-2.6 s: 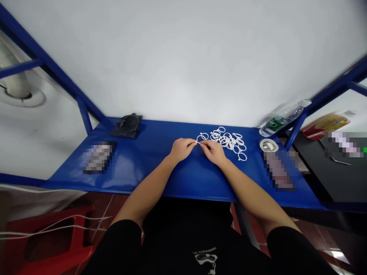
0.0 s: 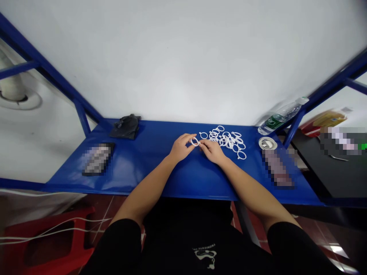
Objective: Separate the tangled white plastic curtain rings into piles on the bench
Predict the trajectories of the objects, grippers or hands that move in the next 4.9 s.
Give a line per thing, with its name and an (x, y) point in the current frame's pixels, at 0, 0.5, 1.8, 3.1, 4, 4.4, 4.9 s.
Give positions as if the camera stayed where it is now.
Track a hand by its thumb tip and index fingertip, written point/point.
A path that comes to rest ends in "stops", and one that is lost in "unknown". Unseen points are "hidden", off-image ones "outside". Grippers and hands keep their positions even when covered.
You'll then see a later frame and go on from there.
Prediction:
pile of white curtain rings: (228, 140) (228, 140) (216, 138) (199, 137) (197, 136) (200, 135) (200, 134)
white plastic curtain ring: hidden hidden hidden hidden hidden (207, 128) (217, 131)
left hand: (196, 143)/(196, 136) (195, 145)/(197, 138) (203, 157)/(199, 137) (202, 148)/(200, 130) (199, 149)/(197, 128) (205, 151)/(198, 128) (203, 146)/(196, 127)
right hand: (199, 144)/(196, 145) (199, 145)/(196, 147) (216, 134)/(218, 129) (199, 137)/(202, 130) (200, 148)/(201, 131) (208, 128)/(210, 127) (217, 129)/(219, 130)

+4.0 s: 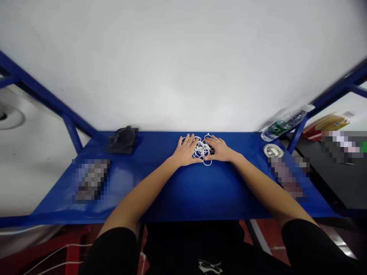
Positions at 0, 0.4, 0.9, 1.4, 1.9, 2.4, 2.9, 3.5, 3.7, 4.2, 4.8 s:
white plastic curtain ring: hidden (209, 137) (220, 140) (225, 166) (213, 160) (212, 148) (210, 153) (208, 155) stops
left hand: (203, 161)/(199, 138) (209, 163)/(200, 138) (207, 158)/(197, 137) (195, 161)/(188, 145) (199, 158)/(192, 145) (199, 138)/(199, 135) (206, 151)/(209, 148) (203, 154)/(207, 152) stops
right hand: (203, 159)/(203, 140) (210, 136)/(211, 135) (220, 138)/(221, 139) (223, 166)/(224, 166) (209, 159)/(211, 158) (208, 145)/(210, 147) (210, 152)/(210, 152) (207, 155)/(207, 157) stops

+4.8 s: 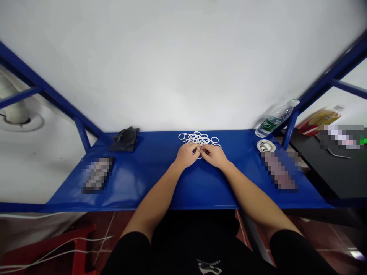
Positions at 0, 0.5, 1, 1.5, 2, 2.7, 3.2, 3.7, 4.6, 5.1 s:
white plastic curtain ring: (200, 151) (201, 167) (198, 174) (195, 178) stops
white plastic curtain ring: (215, 140) (215, 140) (217, 142) (205, 141) (201, 146) (202, 150) (195, 164) (194, 166) (192, 170) (192, 170)
left hand: (197, 149)/(201, 147) (204, 160)/(207, 163) (204, 164)/(205, 170) (205, 150)/(203, 140) (202, 148)/(201, 148) (202, 151)/(200, 153) (201, 161)/(203, 162) (205, 166)/(204, 163) (204, 150)/(200, 154) (202, 153)/(197, 156)
right hand: (200, 151)/(200, 152) (220, 140)/(217, 139) (215, 144)/(215, 144) (210, 139)/(209, 143) (203, 146)/(202, 145) (205, 151)/(201, 151) (213, 148)/(210, 147) (217, 153)/(212, 150) (206, 151)/(203, 150) (209, 150)/(203, 146)

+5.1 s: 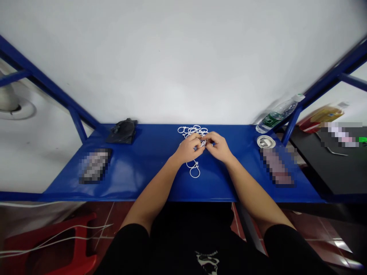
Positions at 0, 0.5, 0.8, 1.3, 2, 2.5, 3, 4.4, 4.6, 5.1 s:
white plastic curtain ring: (202, 143) (195, 152) (195, 152) (194, 152) (193, 153) (193, 153) (193, 153) hidden hidden hidden
white plastic curtain ring: hidden (203, 143) (203, 143) (204, 146) (201, 148) (198, 153) (201, 157) stops
white plastic curtain ring: hidden hidden hidden hidden hidden (185, 145) (187, 141) (203, 146) stops
left hand: (201, 146)/(197, 149) (198, 148)/(195, 151) (202, 148)/(203, 143) (202, 148)/(199, 151) (192, 139)/(191, 138) (185, 141)/(184, 141) (183, 139)/(183, 139) (201, 145)/(199, 150) (202, 145)/(200, 149) (202, 143)/(201, 145)
right hand: (209, 144)/(203, 139) (207, 148)/(204, 146) (205, 145)/(203, 144) (206, 146)/(204, 145) (207, 148)/(202, 146) (205, 151)/(198, 151) (203, 152)/(196, 153) (205, 147)/(201, 148) stops

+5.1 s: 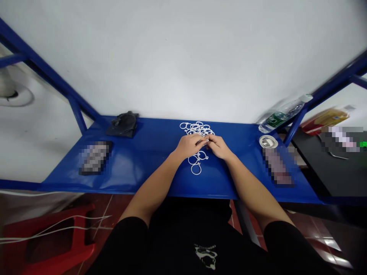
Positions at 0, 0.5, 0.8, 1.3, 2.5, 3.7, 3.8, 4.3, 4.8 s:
left hand: (205, 140)/(203, 142) (205, 142)/(205, 144) (206, 143)/(206, 145) (204, 140)/(205, 141) (204, 143)/(201, 146) (204, 146)/(204, 145) (205, 148)/(205, 145) (209, 157)/(201, 157) (205, 144)/(205, 141)
right hand: (207, 142)/(203, 143) (208, 143)/(206, 145) (208, 143)/(206, 147) (208, 141)/(205, 144) (207, 144)/(207, 148) (212, 137)/(206, 133) (212, 138)/(205, 132) (211, 137)/(207, 135) (211, 135)/(207, 130)

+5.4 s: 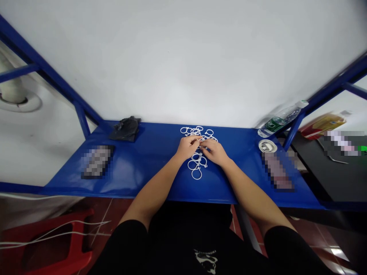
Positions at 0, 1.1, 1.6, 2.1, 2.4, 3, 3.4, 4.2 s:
white plastic curtain ring: (201, 142) (198, 144) (202, 150) hidden hidden hidden hidden hidden
left hand: (197, 140)/(202, 137) (193, 141)/(200, 140) (203, 151)/(204, 151) (206, 151)/(205, 150) (204, 146)/(204, 141) (204, 145)/(202, 148) (205, 145)/(202, 149) (207, 147)/(205, 150)
right hand: (202, 147)/(198, 146) (215, 136)/(213, 135) (211, 140)/(211, 137) (211, 140)/(211, 140) (211, 137)/(211, 138) (207, 143)/(204, 141) (208, 146)/(206, 146) (211, 147)/(207, 148)

